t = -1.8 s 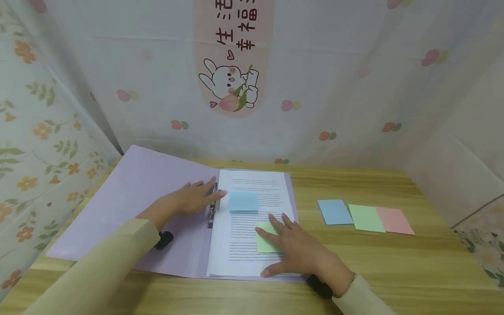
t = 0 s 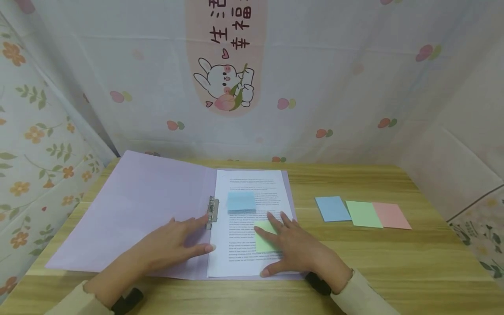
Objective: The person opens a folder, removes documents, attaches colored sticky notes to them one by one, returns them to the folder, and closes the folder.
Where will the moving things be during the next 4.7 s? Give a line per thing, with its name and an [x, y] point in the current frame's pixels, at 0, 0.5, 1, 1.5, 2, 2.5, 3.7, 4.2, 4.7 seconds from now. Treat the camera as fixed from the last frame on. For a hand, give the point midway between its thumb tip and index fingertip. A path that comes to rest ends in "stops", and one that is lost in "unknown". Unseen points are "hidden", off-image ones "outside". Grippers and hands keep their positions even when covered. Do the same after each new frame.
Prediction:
purple folder: [144, 213] [144, 213] [144, 213] [144, 213] [147, 210] [148, 204] [218, 202] [251, 196] [253, 211]
left hand: [213, 231] [215, 241] [213, 240] [182, 218] [71, 212] [75, 198] [223, 206] [267, 233] [285, 252]

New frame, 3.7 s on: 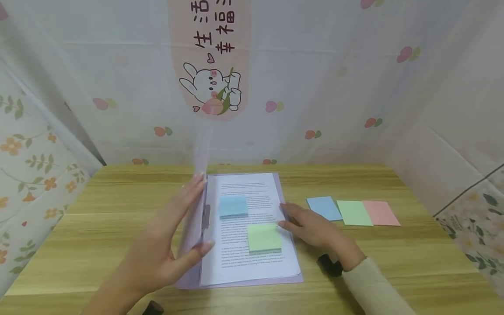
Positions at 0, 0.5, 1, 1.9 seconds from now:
purple folder: [195, 214] [236, 203] [241, 217] [242, 224]
left hand: [210, 214] [257, 238] [277, 255] [277, 272]
right hand: [283, 214] [286, 209] [292, 202] [284, 213]

